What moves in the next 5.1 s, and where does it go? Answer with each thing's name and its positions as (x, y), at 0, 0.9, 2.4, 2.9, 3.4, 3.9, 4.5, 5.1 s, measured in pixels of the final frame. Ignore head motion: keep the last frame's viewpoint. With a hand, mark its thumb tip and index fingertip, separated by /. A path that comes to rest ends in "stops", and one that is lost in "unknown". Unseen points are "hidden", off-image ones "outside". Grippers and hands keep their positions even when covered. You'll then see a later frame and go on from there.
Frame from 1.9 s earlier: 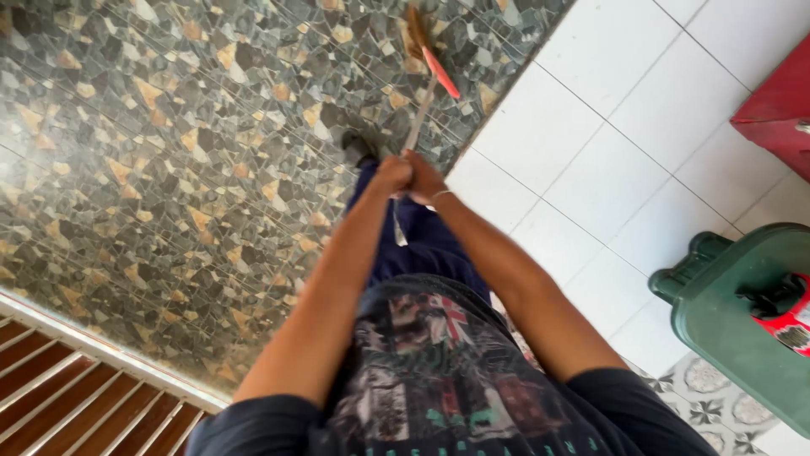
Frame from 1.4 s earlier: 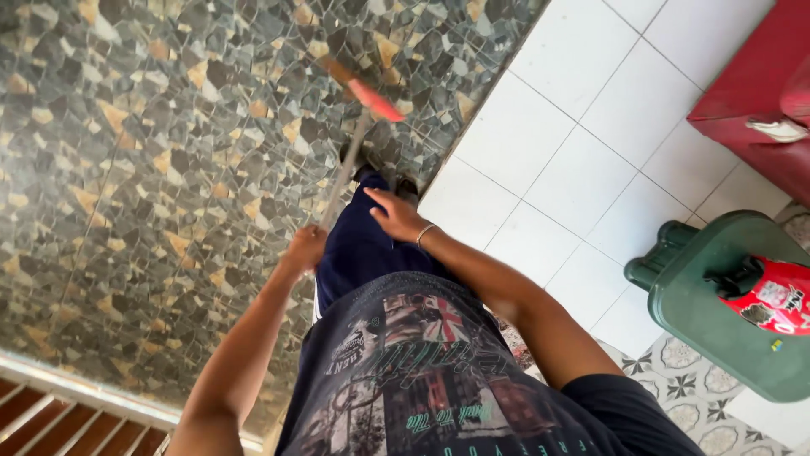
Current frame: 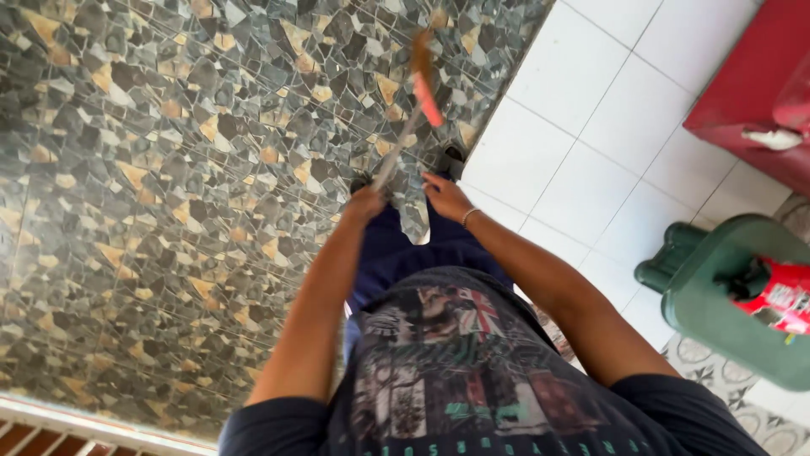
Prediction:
broom with pink head and gray handle: (408, 130) (423, 102) (463, 27) (375, 93) outside outside outside outside
left hand: (383, 195)/(378, 192) (400, 157)/(390, 169) (427, 114)/(427, 114) (356, 170)/(356, 173) (453, 96)/(451, 103) (475, 88)/(462, 94) (492, 56)/(492, 65) (421, 4)/(427, 10)
right hand: (423, 183)/(423, 168) (478, 164)/(474, 155) (451, 99)/(448, 91) (438, 100)/(430, 94) (441, 76)/(442, 64) (450, 69)/(438, 68) outside/(461, 21) (410, 14)/outside

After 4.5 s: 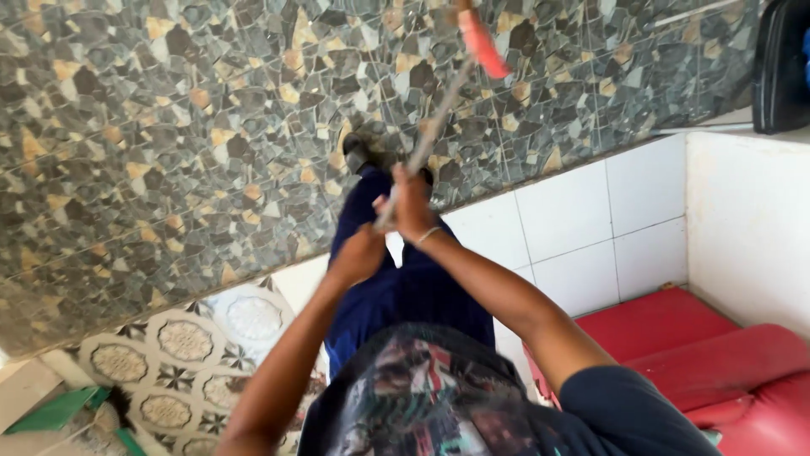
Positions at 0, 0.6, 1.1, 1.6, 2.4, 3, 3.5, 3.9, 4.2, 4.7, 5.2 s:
broom with pink head and gray handle: (448, 101) (398, 65) outside outside outside outside outside outside outside outside outside
left hand: (381, 235)/(381, 237) (371, 142)/(377, 148) (316, 124)/(311, 103) (356, 94)/(354, 80) outside outside outside outside outside outside outside
right hand: (399, 171)/(397, 177) (371, 132)/(378, 101) (333, 90)/(326, 66) (362, 74)/(356, 46) outside outside outside outside outside outside outside

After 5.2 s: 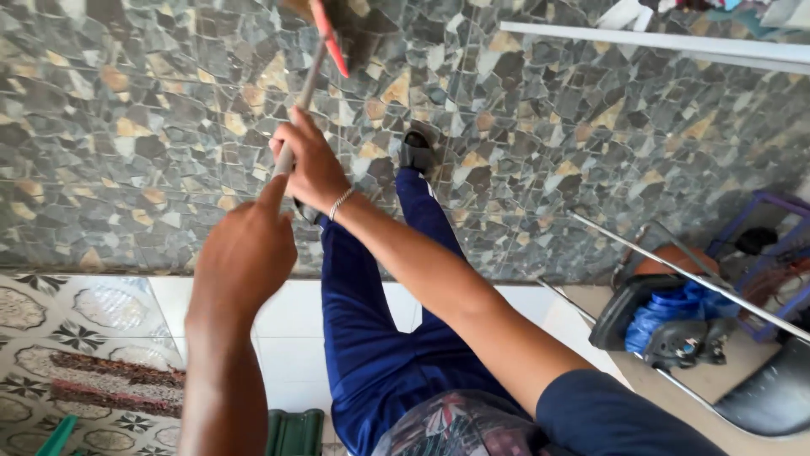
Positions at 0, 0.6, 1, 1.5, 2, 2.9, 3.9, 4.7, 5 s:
broom with pink head and gray handle: (310, 82) (435, 29) (389, 28) (448, 14) (361, 15) outside outside outside outside
left hand: (273, 217)/(279, 172) (388, 138)/(400, 109) (359, 217)/(374, 198) (391, 99)/(402, 71) (358, 167)/(351, 146) outside outside outside outside
right hand: (272, 154)/(282, 152) (404, 75)/(404, 75) (366, 98)/(362, 109) (410, 59)/(420, 44) (357, 70)/(353, 75) outside outside outside outside

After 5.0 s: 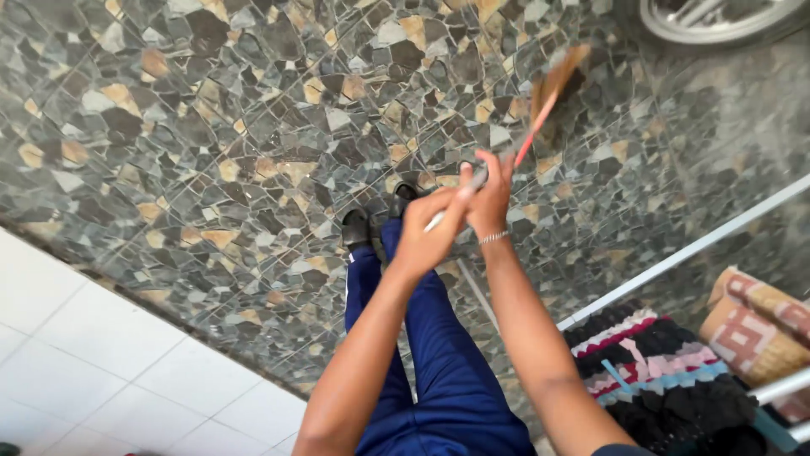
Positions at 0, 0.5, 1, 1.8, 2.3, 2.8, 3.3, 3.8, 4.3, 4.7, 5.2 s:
broom with pink head and gray handle: (504, 158) (373, 44) (429, 160) (367, 214) (221, 244) (280, 222) (297, 371) (298, 317) (286, 409) (218, 321) (75, 434)
left hand: (467, 197)/(471, 208) (374, 92)/(363, 127) (392, 187)/(394, 203) (332, 246)/(339, 255) (221, 393)/(218, 402) (218, 302)/(229, 304) outside (274, 431)/(280, 425) outside (144, 404)/(151, 402) outside
right hand: (464, 164)/(475, 154) (359, 41)/(358, 39) (402, 160)/(403, 157) (356, 191)/(354, 193) (252, 220)/(252, 210) (291, 196)/(292, 199) (301, 340)/(302, 328) (305, 279)/(296, 265) (283, 379)/(286, 369) (229, 302)/(229, 289) (105, 385)/(111, 375)

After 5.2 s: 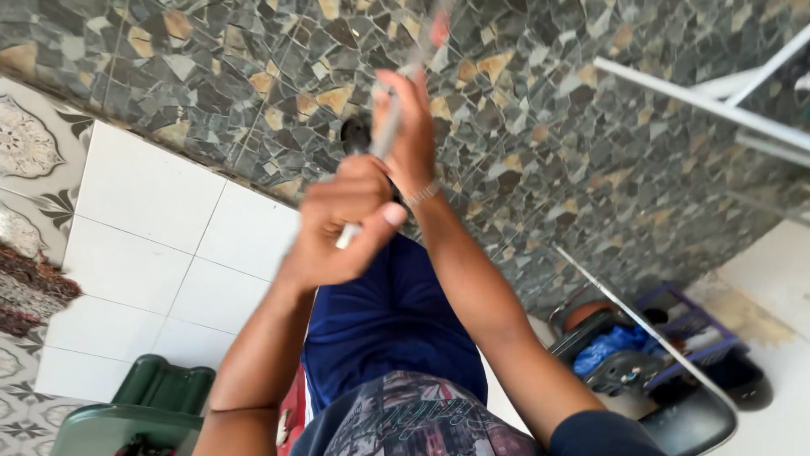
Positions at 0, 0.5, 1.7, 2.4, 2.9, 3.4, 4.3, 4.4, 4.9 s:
broom with pink head and gray handle: (413, 66) (451, 221) (149, 42) (198, 110) outside (208, 126) (140, 54) (125, 30) (181, 14)
left hand: (399, 209)/(370, 231) (432, 232)/(433, 231) (240, 113)/(233, 127) (247, 148)/(254, 158) (98, 73)/(82, 66) (272, 231)/(264, 208) (234, 131)/(230, 129) (221, 110)/(216, 109) (207, 75)/(188, 71)
right hand: (380, 90)/(382, 76) (416, 183)/(413, 175) (234, 48)/(229, 42) (299, 130)/(295, 121) outside (356, 233)/(355, 217) (297, 169)/(305, 155) (274, 133)/(282, 118) (261, 56)/(265, 44)

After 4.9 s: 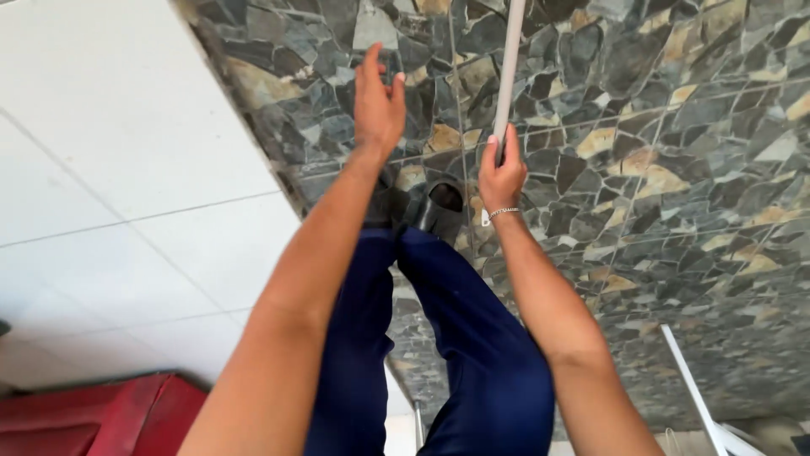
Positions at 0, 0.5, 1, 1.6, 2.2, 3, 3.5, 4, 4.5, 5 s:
broom with pink head and gray handle: (513, 44) outside stops
left hand: (400, 78)/(379, 46) (393, 27)/(388, 13) (405, 20)/(406, 15) (417, 4)/(425, 10) (428, 15)/(433, 14) (419, 12)/(430, 27) (428, 19)/(434, 24) (426, 10)/(435, 13) (422, 14)/(430, 27) outside/(393, 5)
right hand: (495, 136)/(508, 122) (410, 48)/outside (412, 21)/(409, 11) (430, 12)/(429, 2) (437, 18)/(435, 5) (437, 30)/(436, 19) (434, 34)/(433, 12) (433, 29)/(437, 3) (431, 27)/(432, 21) outside

